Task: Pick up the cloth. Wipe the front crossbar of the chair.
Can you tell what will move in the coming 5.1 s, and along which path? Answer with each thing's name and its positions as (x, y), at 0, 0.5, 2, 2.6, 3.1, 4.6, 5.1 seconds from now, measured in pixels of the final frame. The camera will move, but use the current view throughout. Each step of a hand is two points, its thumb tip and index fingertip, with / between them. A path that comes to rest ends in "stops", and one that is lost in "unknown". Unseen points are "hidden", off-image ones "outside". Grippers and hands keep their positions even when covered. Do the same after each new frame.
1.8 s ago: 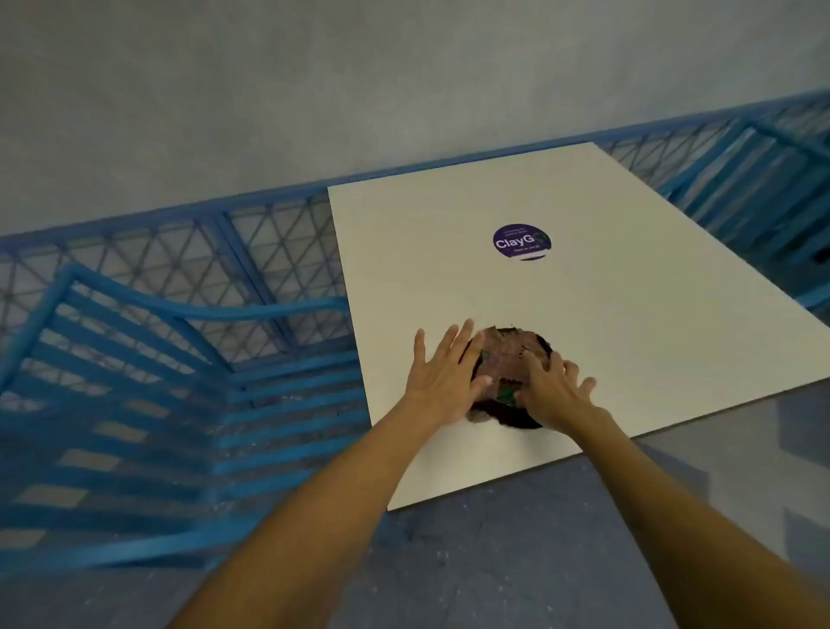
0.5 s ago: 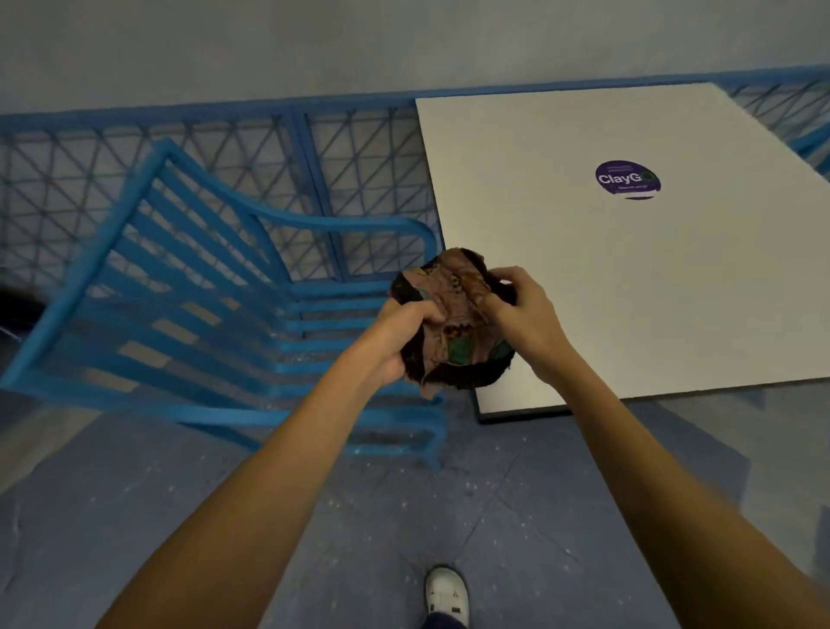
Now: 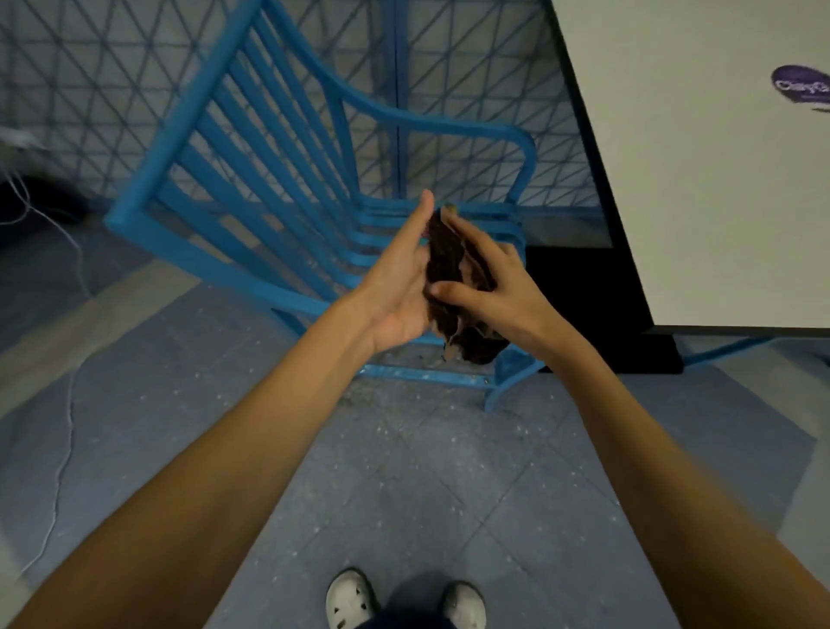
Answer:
round floral cloth with black edge: (459, 283) (481, 337) (485, 397) (477, 400) (480, 388) (451, 381) (440, 374)
left hand: (432, 198)/(494, 250) (465, 335)/(447, 318) (474, 339)/(445, 312) (469, 337)/(447, 305) (407, 358)/(413, 336) (376, 351)/(373, 322) (375, 354)/(372, 322)
right hand: (433, 288)/(448, 217) (479, 330)/(477, 301) (483, 387)/(488, 373) (475, 376)/(480, 367) (472, 374)/(469, 362) (438, 387)/(445, 363) (439, 366)/(449, 364)

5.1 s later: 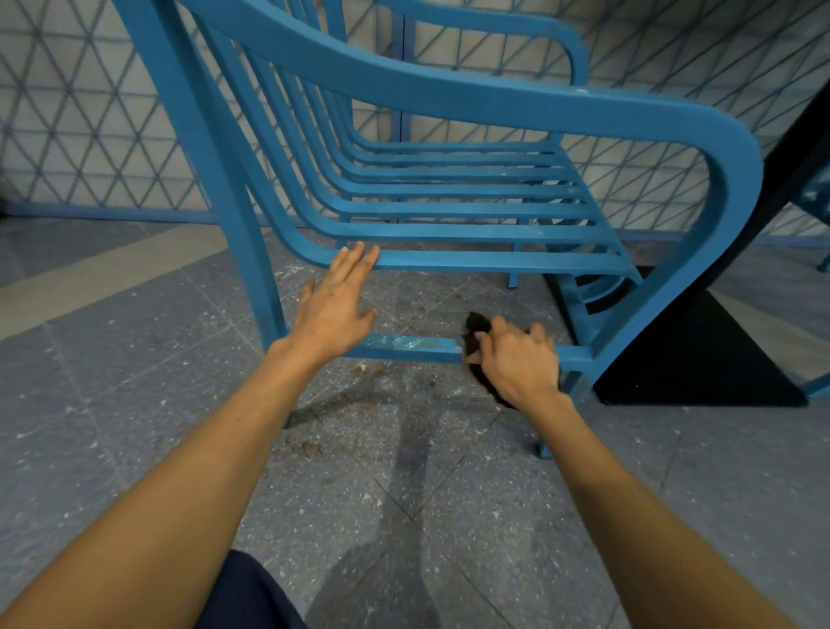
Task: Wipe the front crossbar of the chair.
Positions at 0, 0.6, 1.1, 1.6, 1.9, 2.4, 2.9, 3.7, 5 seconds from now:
round floral cloth with black edge: (486, 355) (467, 348) (520, 358) (430, 350) (499, 362) (502, 363) (392, 352) (412, 360) (345, 355)
left hand: (373, 307)/(371, 241) (372, 324)/(369, 241) (354, 301)/(366, 240) (357, 298)/(366, 236) (361, 304)/(366, 238) (359, 302)/(365, 238) (364, 309)/(368, 240) (371, 307)/(391, 280) (377, 320)/(366, 338)
right hand: (486, 335)/(499, 339) (462, 331)/(476, 347) (524, 338)/(540, 357) (432, 364)/(434, 337) (483, 345)/(505, 337) (489, 363)/(494, 333) (385, 355)/(391, 327) (426, 326)/(429, 302) (493, 338)/(487, 345)

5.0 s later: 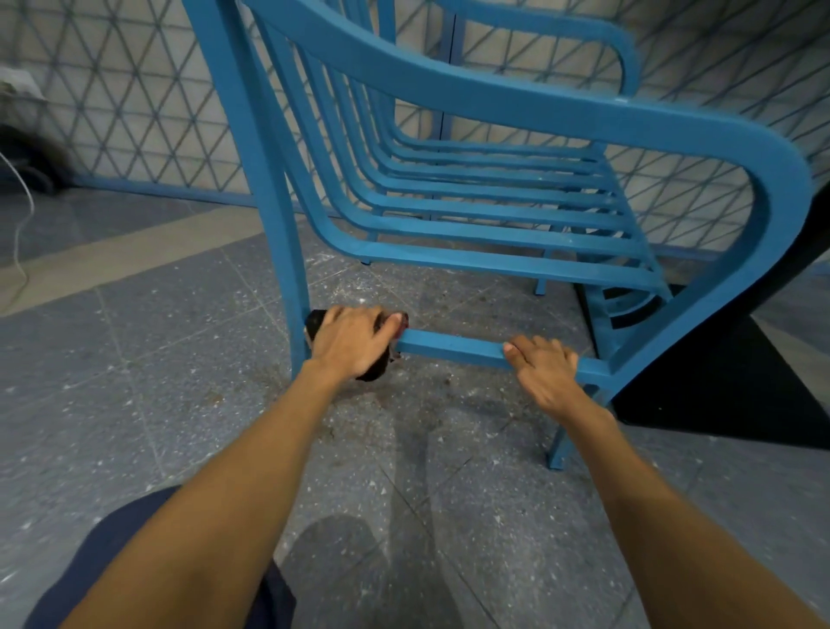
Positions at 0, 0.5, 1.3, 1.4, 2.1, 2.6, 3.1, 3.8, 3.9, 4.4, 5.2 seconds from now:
round floral cloth with black edge: (363, 344) (402, 344) (361, 334) (357, 336) (369, 347) (362, 345) (369, 329) (356, 313) (381, 314) (516, 369) (477, 357)
left hand: (397, 313)/(385, 329) (431, 342)/(424, 330) (388, 326)/(367, 316) (392, 311)/(372, 318) (403, 316)/(381, 330) (398, 300)/(373, 320) (353, 356)/(357, 315) (367, 331)/(357, 321) (400, 329)/(387, 321) (515, 353)/(516, 334) (479, 350)/(468, 321)
right hand: (510, 342)/(504, 348) (510, 342)/(505, 349) (508, 342)/(503, 349) (508, 341)/(503, 350) (505, 341)/(502, 349) (505, 339)/(503, 349) (503, 339)/(502, 351) (511, 337)/(495, 342) (517, 339)/(501, 330) (605, 360)/(576, 332) (600, 376)/(574, 351)

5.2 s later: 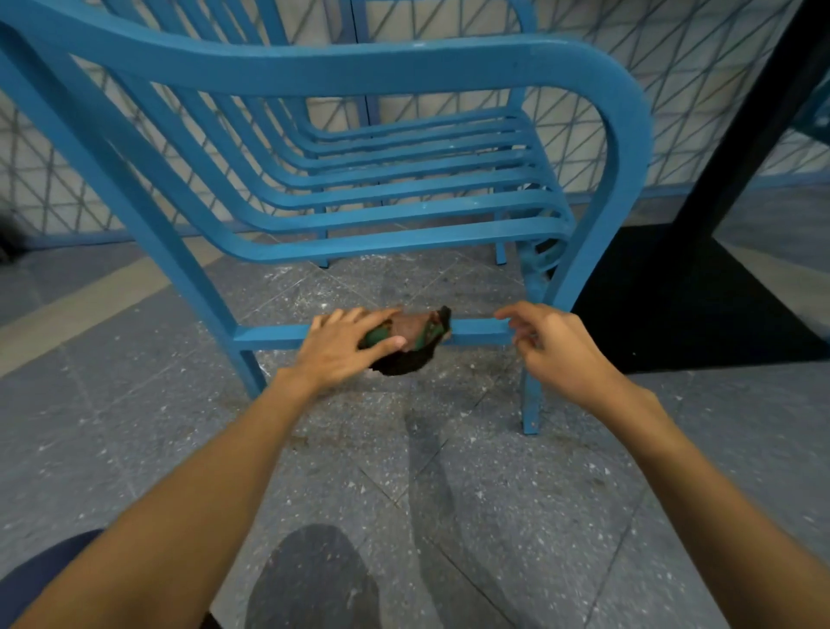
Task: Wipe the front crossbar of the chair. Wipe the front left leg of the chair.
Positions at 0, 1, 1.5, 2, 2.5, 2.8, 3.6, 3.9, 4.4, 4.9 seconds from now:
round floral cloth with black edge: (407, 340) (275, 312) (87, 292) (202, 318) (179, 282) (217, 349) (208, 345) (208, 307) (209, 327) (224, 368)
left hand: (400, 332)/(397, 305) (261, 323)/(263, 316) (15, 239)/(108, 253) (198, 309)/(192, 288) (175, 273)/(172, 258) (225, 336)/(224, 317) (188, 289)/(233, 300) (203, 299)/(204, 283) (205, 306)/(209, 301) (232, 346)/(233, 343)
right hand: (524, 335)/(496, 314) (410, 319)/(385, 304) (238, 307)/(240, 294) (265, 334)/(271, 321) (265, 338)/(266, 317) stops

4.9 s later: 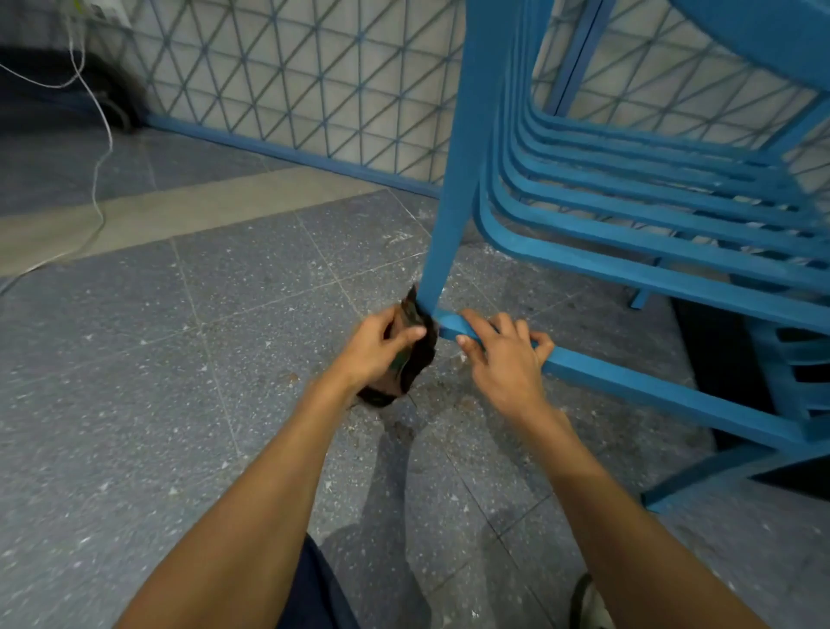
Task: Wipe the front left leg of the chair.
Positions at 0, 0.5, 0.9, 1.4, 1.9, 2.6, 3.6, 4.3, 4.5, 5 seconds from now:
round floral cloth with black edge: (406, 350) (401, 360) (411, 315) (405, 346) (454, 362) (456, 377) (439, 376) (395, 355) (392, 386) (359, 343)
left hand: (424, 329)/(421, 325) (410, 294)/(429, 318) (419, 262)/(448, 287) (405, 298)/(415, 316) (453, 306)/(463, 336) (398, 309)/(418, 290) (406, 307)/(427, 299) (371, 376)/(381, 380) (381, 341)/(395, 365) (302, 309)/(358, 326)
right hand: (464, 331)/(462, 307) (464, 331)/(462, 306) (462, 332)/(464, 308) (463, 338)/(461, 307) (437, 369)/(448, 287) (444, 365)/(460, 310) (422, 364)/(441, 314) (424, 377)/(377, 339) (378, 386)/(373, 324) (398, 317)/(366, 292)

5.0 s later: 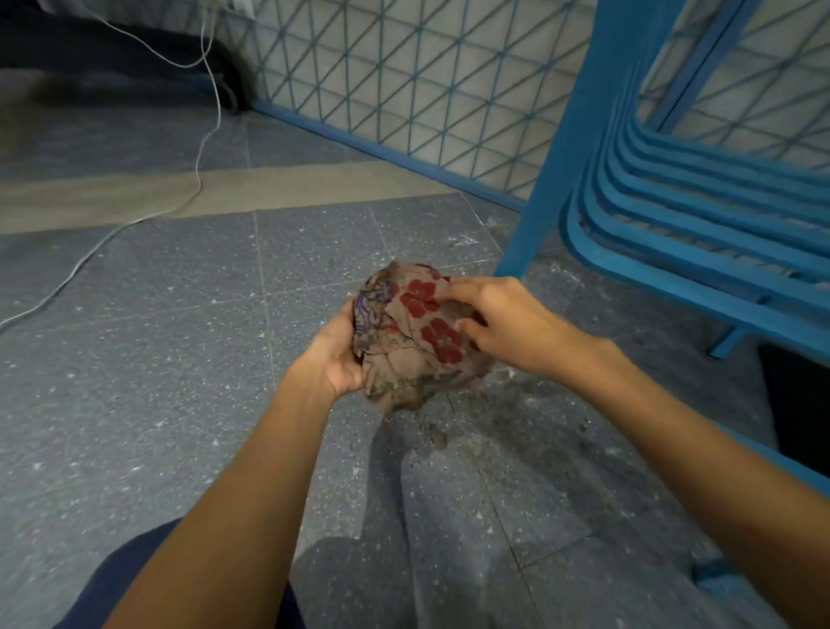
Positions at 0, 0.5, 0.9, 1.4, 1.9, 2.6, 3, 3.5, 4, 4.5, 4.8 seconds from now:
round floral cloth with black edge: (415, 335) (475, 335) (468, 361) (469, 357) (472, 343) (450, 367) (456, 354) (470, 333) (451, 345) (435, 372) (447, 362)
left hand: (365, 292)/(416, 317) (455, 295)/(487, 309) (450, 317)/(469, 336) (438, 329)/(461, 343) (476, 341)/(468, 306) (464, 377)/(455, 349) (468, 365)/(456, 344) (487, 339)/(474, 316) (471, 354)/(466, 336) (444, 384)/(434, 362) (459, 379)/(443, 349)
right hand: (460, 314)/(432, 284) (490, 334)/(503, 317) (489, 330)/(504, 318) (491, 330)/(500, 316) (495, 329)/(499, 316) (488, 323)/(499, 314) (497, 318)/(500, 321) (533, 299)/(521, 290) (494, 380)/(481, 378) (459, 345)/(460, 328) (456, 344)/(455, 321)

